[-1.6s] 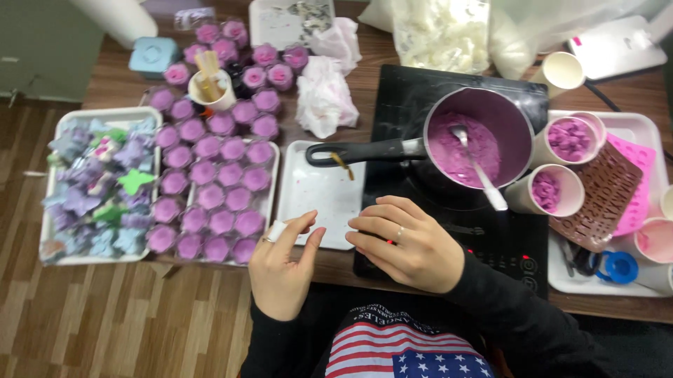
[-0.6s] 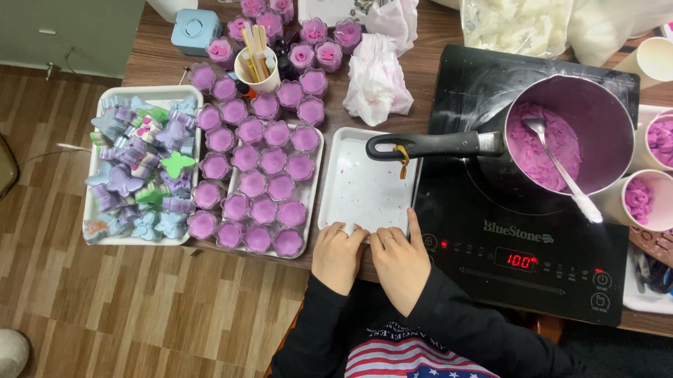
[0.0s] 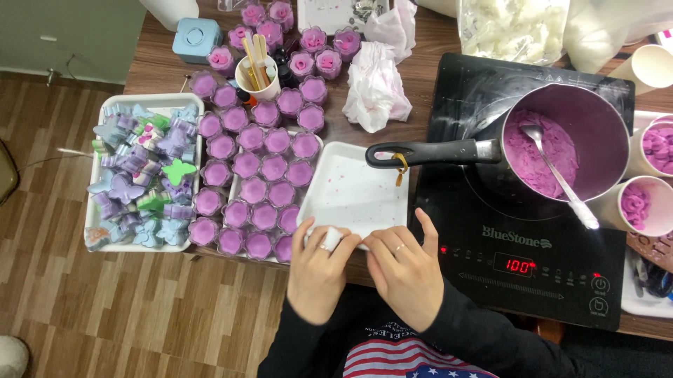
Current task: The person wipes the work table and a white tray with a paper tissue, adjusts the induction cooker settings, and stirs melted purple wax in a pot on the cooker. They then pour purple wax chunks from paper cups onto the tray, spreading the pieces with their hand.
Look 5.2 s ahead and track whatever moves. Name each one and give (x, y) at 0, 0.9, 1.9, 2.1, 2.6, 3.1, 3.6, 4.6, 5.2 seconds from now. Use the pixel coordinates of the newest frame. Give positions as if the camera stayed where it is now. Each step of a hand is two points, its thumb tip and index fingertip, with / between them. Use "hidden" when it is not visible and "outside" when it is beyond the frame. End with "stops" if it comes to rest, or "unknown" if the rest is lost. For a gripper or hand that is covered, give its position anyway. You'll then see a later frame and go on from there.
white plastic tray: (355, 196) (475, 286) (509, 244) (512, 245) (503, 247) stops
white paper cup, pink inside: (640, 205) (640, 205) (640, 205) (640, 205) (644, 192) (659, 259) (530, 257) (517, 234) (528, 238)
purple wax letter pieces: (635, 205) (635, 205) (635, 205) (635, 205) (639, 193) (651, 257) (531, 256) (471, 227) (478, 228)
left hand: (342, 252)/(355, 237) (401, 313)/(416, 311) (433, 238)/(448, 231) (445, 239)/(455, 228) (445, 229)/(434, 208) (462, 236)/(450, 210) (495, 279)/(510, 220) (447, 229)/(460, 206) (449, 231)/(456, 211)
right hand: (373, 252)/(371, 240) (486, 359)/(490, 342) (503, 309)/(498, 289) (576, 282)/(592, 268) (608, 209)/outside (624, 286)/outside (531, 290)/(554, 232) (507, 259)/(521, 217) (519, 260)/(535, 220)

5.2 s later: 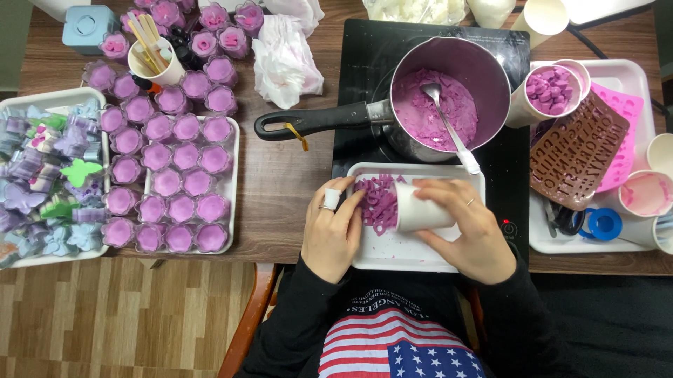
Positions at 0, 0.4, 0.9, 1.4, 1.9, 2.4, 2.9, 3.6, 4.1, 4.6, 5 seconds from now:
white paper cup, pink inside: (425, 207) (431, 200) (427, 206) (422, 203) (421, 221) (416, 218) (413, 209) (402, 222) (403, 212) (429, 205) (451, 232)
purple wax letter pieces: (380, 203) (380, 205) (380, 205) (377, 207) (379, 210) (376, 212) stops
left hand: (356, 209)/(360, 189) (363, 215)/(360, 197) (364, 216)/(367, 198) (357, 221)/(368, 209) (358, 225)/(372, 207) (357, 224)/(366, 206) (353, 225)/(359, 207) (355, 224)/(359, 205) (355, 228)/(360, 204) (354, 225)/(359, 203) (363, 224)/(362, 201)
right hand: (417, 228)/(421, 188) (421, 230)/(426, 188) (420, 235)/(423, 194) (418, 231)/(417, 192) (425, 238)/(415, 196) (421, 235)/(412, 194) (421, 236)/(410, 193) (415, 241)/(400, 203) (418, 236)/(399, 199) (433, 235)/(440, 183) (444, 260)/(480, 195)

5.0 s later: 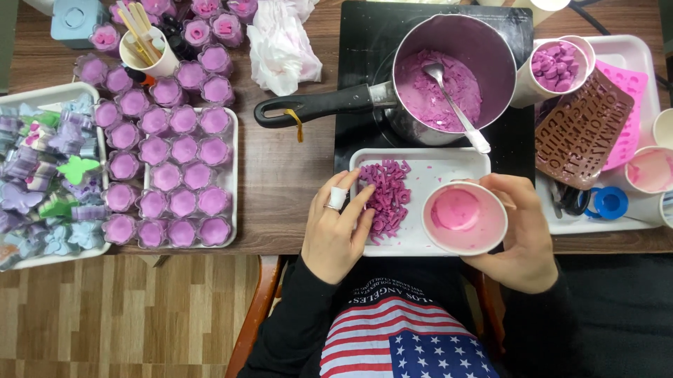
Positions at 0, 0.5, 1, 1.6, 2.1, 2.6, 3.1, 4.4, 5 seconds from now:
white paper cup, pink inside: (465, 217) (467, 200) (456, 203) (414, 196) (430, 198) (424, 206) (422, 197) (442, 203) (459, 200)
purple wax letter pieces: (386, 197) (396, 189) (398, 186) (384, 184) (384, 184) (384, 184) (384, 184) (384, 196) (389, 196)
left hand: (371, 212)/(370, 188) (403, 240)/(398, 202) (407, 240)/(395, 184) (382, 210)/(382, 192) (380, 216)/(387, 200) (406, 226)/(410, 200) (385, 230)/(405, 209) (389, 239)/(382, 201) (402, 250)/(395, 204)
right hand: (455, 247)/(494, 179) (452, 223)/(483, 168) (439, 223)/(471, 177) (433, 216)/(410, 188) (439, 223)/(444, 180) (431, 221)/(421, 189) (437, 212)/(423, 181) (444, 223)/(460, 177) (463, 219)/(485, 174)

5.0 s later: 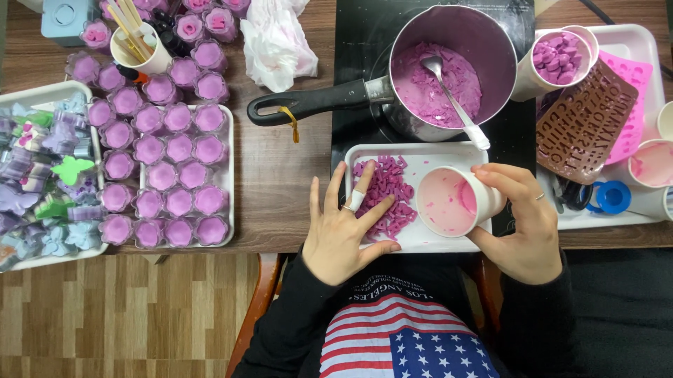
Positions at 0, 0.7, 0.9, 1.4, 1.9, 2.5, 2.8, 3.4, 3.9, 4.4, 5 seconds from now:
white paper cup, pink inside: (456, 200) (466, 200) (468, 201) (486, 205) (426, 223) (484, 214) (494, 212) (488, 221) (448, 228) (385, 221) (376, 209)
white paper cup: (553, 63) (553, 63) (553, 63) (553, 63) (553, 63) (553, 63) (556, 66) (562, 82) (569, 174) (517, 211) (491, 204)
purple wax letter pieces: (385, 196) (389, 198) (389, 199) (398, 178) stops
left hand: (399, 251)/(392, 204) (400, 245)/(387, 193) (402, 244)/(389, 188) (405, 235)/(393, 175) (432, 247)/(420, 185) (493, 246)/(474, 180) (508, 241)/(485, 176) (480, 229)/(471, 185) (451, 259)/(436, 197) (396, 252)/(365, 192) (389, 238)/(353, 179)
right hand: (461, 218)/(483, 173) (454, 222)/(489, 169) (456, 223)/(491, 169) (451, 223)/(494, 172) (478, 217)/(493, 172) (538, 107)/(641, 40) (531, 99)/(651, 28) (541, 96)/(652, 32) (547, 202)/(628, 141) (502, 239)/(574, 179) (486, 230)/(518, 178)

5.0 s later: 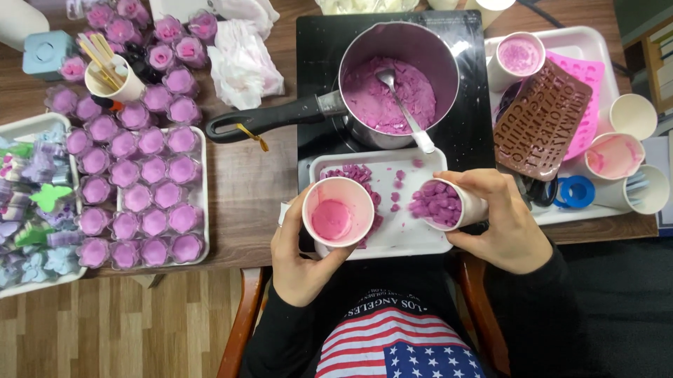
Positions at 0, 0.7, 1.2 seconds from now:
right hand: (447, 228)/(464, 176) (441, 223)/(432, 173) (445, 225)/(429, 179)

